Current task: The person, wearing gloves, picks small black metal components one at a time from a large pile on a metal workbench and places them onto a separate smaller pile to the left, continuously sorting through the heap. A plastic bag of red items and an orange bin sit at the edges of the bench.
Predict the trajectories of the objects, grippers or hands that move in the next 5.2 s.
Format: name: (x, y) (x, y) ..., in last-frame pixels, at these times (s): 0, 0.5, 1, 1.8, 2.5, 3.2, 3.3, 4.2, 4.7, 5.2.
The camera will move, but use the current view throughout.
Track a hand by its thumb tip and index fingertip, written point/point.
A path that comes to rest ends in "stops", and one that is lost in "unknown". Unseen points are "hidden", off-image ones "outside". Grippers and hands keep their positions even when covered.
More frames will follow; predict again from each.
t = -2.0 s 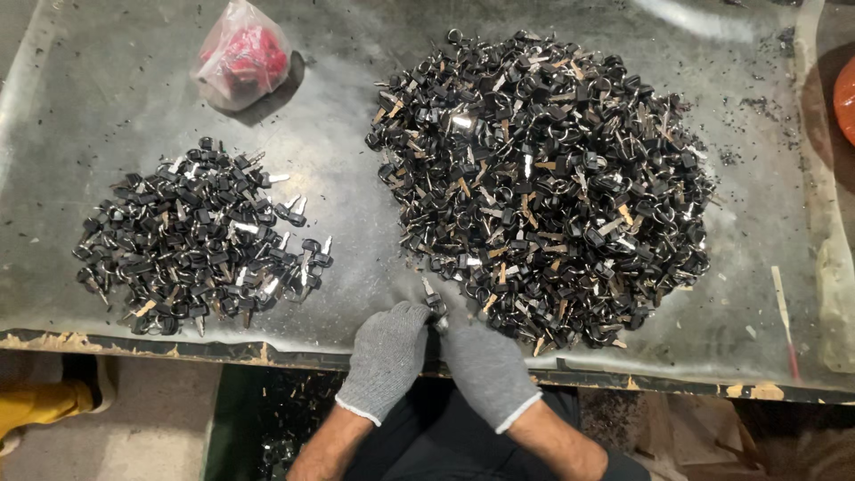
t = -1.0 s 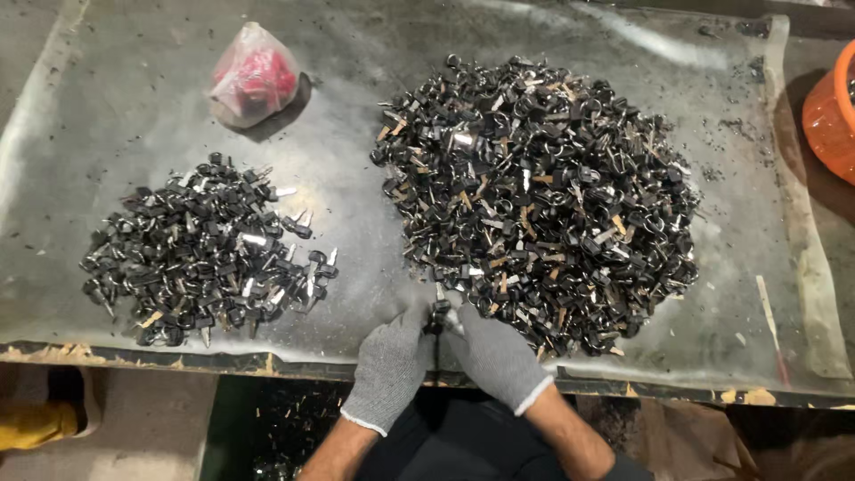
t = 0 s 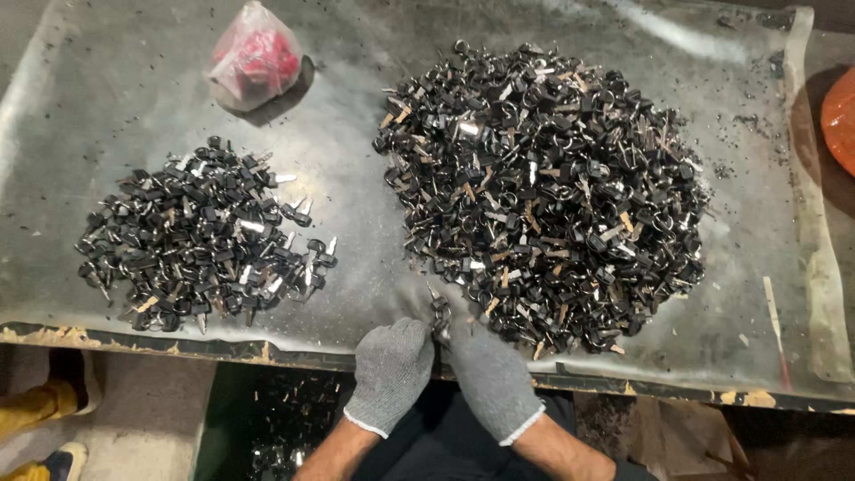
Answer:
black-headed keys on a ring: (440, 311) (439, 311) (442, 313) (318, 294) stops
black-headed keys on a ring: hidden hidden hidden (444, 277) (453, 329) (434, 313) (436, 311) (431, 317) (435, 303) (436, 307)
small metal hand tool: (445, 334) (455, 323) (453, 333) (459, 323) (450, 323) (440, 323) (441, 320) (438, 325) (444, 337) (448, 321)
left hand: (427, 338)/(424, 338) (429, 338)/(429, 334) (427, 335)/(428, 333) (434, 309)/(435, 293) (458, 334)/(455, 321) (422, 328)/(422, 321) (421, 327)/(421, 319) (416, 334)/(428, 305) (425, 340)/(420, 336) (427, 337)/(420, 339)
right hand: (458, 343)/(464, 324) (452, 342)/(448, 292) (455, 344)/(467, 292) (455, 348)/(471, 300) (456, 372)/(464, 364) (443, 332)/(458, 321) (449, 330)/(462, 325) (435, 344)/(449, 328) (449, 349)/(458, 297) (448, 337)/(450, 284)

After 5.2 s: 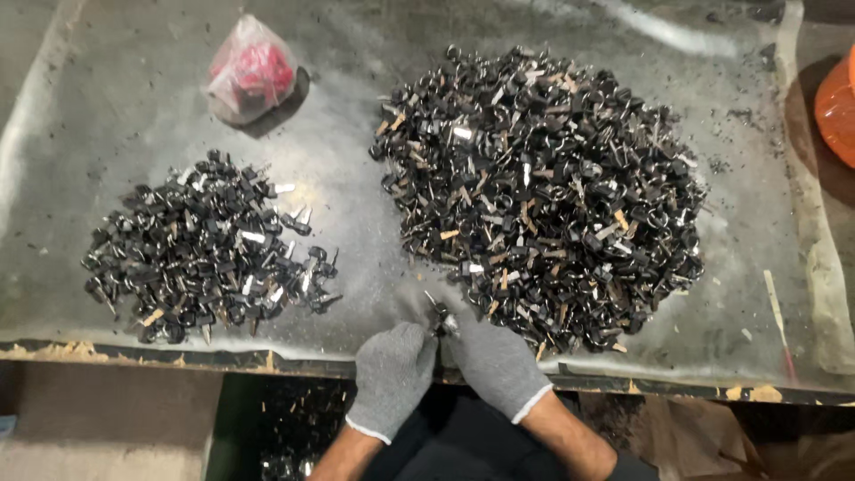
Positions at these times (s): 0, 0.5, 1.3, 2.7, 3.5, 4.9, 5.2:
small metal hand tool: (450, 325) (447, 331) (450, 350) (445, 326) (449, 333) (452, 333) (443, 340)
left hand: (430, 341)/(423, 343) (430, 337)/(427, 335) (425, 322)/(432, 286) (427, 328)/(424, 324) (423, 334)/(426, 316) (428, 340)/(431, 327) (423, 346)/(432, 319)
right hand: (451, 341)/(451, 287) (450, 348)/(447, 288) (449, 367)/(462, 334) (457, 335)/(470, 329) (458, 346)/(461, 309) (451, 337)/(462, 310) (449, 351)/(456, 332)

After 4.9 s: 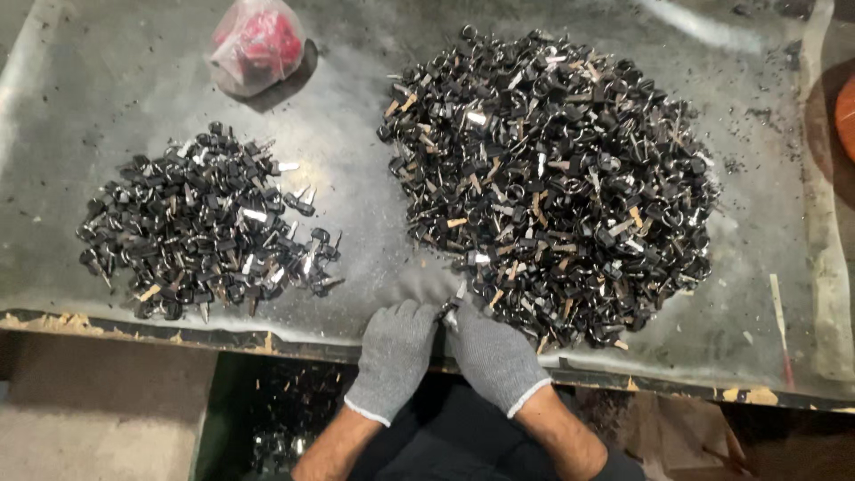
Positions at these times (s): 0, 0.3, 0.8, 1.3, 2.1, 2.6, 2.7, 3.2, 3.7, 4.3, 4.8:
black-headed keys on a ring: (452, 305) (437, 292) (441, 299) (443, 310) (289, 318) stops
black-headed keys on a ring: hidden hidden hidden hidden (411, 242) (427, 299) (428, 292) (438, 284) stops
small metal hand tool: (452, 321) (442, 328) (451, 325) (449, 329) (448, 320) (461, 310) (451, 324) (442, 306) stops
left hand: (428, 327)/(431, 315) (422, 333)/(432, 306) (427, 326)/(424, 320) (429, 336)/(426, 329) (416, 253)/(405, 246) (420, 324)/(427, 297) (417, 316)/(423, 290) (418, 315)/(430, 301) (420, 317)/(428, 302) (424, 313)/(426, 290) (422, 320)/(426, 294)
right hand: (450, 325)/(463, 298) (448, 339)/(456, 320) (460, 336)/(461, 280) (440, 347)/(452, 315) (442, 336)/(459, 281) (458, 332)/(471, 313) (446, 338)/(454, 278) (455, 318)/(463, 297) (452, 318)/(459, 276) (452, 317)/(465, 278) (439, 323)/(452, 311)

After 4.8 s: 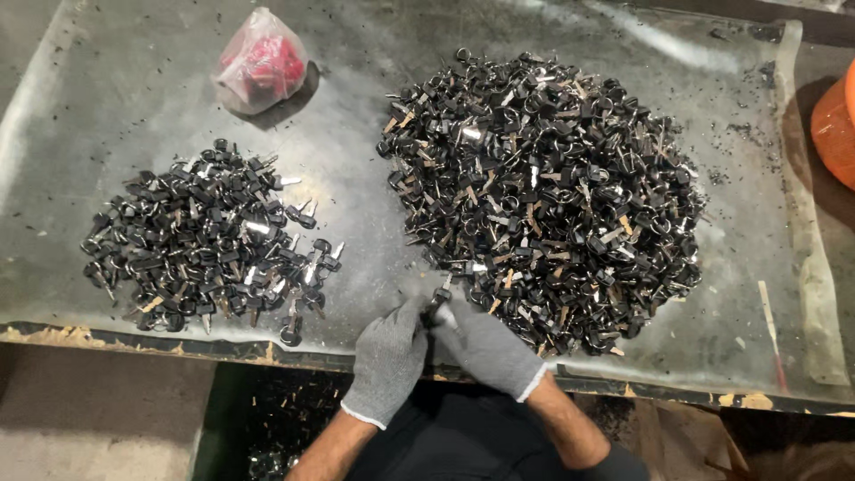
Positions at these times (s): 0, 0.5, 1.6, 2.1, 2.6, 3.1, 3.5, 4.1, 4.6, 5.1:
black-headed keys on a ring: (440, 297) (438, 314) (438, 313) (440, 313) (437, 309) (438, 303) (430, 298) (447, 311) (444, 305) (437, 320)
small metal hand tool: (446, 317) (443, 333) (462, 330) (448, 328) (438, 321) (437, 315) (452, 311) (444, 328) (435, 333) (445, 343)
left hand: (421, 331)/(424, 305) (428, 338)/(421, 336) (432, 329)/(423, 318) (426, 335)/(423, 324) (415, 334)/(423, 319) (418, 318)/(420, 304) (416, 331)/(419, 313) (421, 342)/(427, 319) (416, 336)/(428, 313) (421, 339)/(417, 323)
right hand: (437, 335)/(451, 322) (445, 335)/(458, 327) (467, 354)/(476, 338) (446, 349)/(460, 339) (451, 333)/(457, 324) (454, 332)/(453, 318) (446, 327)/(461, 318) (449, 339)/(460, 323) (440, 351)/(449, 341) (459, 359)/(464, 327)

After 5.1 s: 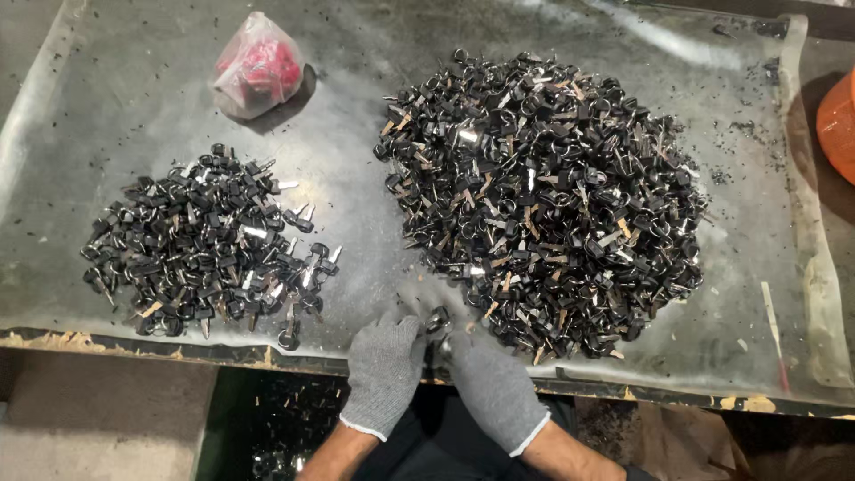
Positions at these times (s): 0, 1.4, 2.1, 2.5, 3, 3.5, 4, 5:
black-headed keys on a ring: (437, 322) (296, 309) stops
black-headed keys on a ring: hidden (418, 287) (428, 314) (434, 319) (437, 320) (439, 314) (443, 311) (435, 312)
small metal hand tool: (445, 345) (445, 337) (459, 330) (445, 329) (448, 332) hidden hidden (442, 323)
left hand: (420, 341)/(417, 325) (415, 319)/(419, 312) (423, 329)/(421, 319) (418, 335)/(422, 321) (415, 337)/(424, 320) (421, 334)/(430, 315) (425, 330)/(426, 315) (416, 333)/(421, 320)
right hand: (459, 360)/(464, 329) (436, 351)/(450, 301) (456, 361)/(459, 345) (441, 344)/(447, 313) (448, 346)/(456, 300) (453, 339)/(454, 335) (464, 337)/(472, 333) (442, 341)/(446, 295)

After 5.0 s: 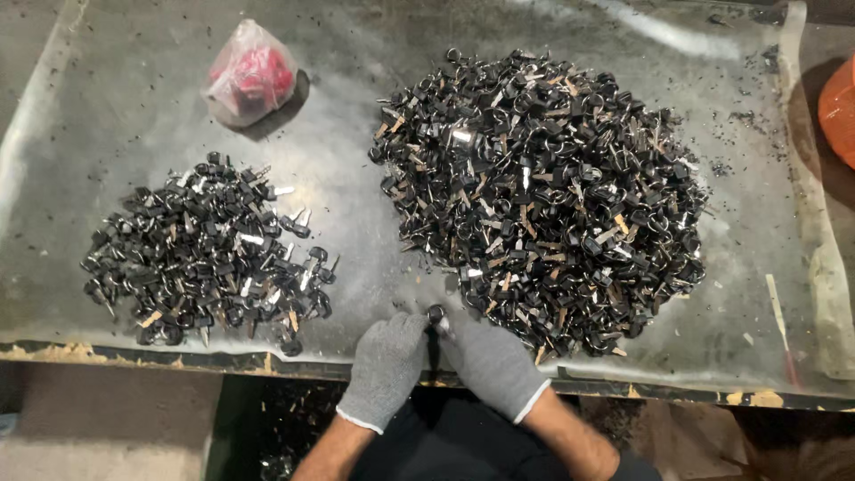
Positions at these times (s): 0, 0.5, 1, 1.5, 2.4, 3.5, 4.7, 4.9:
small metal hand tool: (444, 325) (451, 316) (443, 325) (439, 337) (439, 338) (467, 327) (446, 334) (446, 328)
left hand: (418, 335)/(422, 322) (415, 339)/(418, 319) (421, 335)/(422, 324) (418, 342)/(426, 312) (425, 346)/(419, 350) (428, 332)/(417, 315) (422, 338)/(426, 326) (423, 340)/(426, 331)
right hand: (444, 343)/(447, 296) (451, 336)/(468, 320) (440, 343)/(445, 298) (438, 365)/(446, 298) (459, 344)/(464, 340) (454, 341)/(473, 332) (456, 345)/(465, 332) (456, 338)/(465, 332)

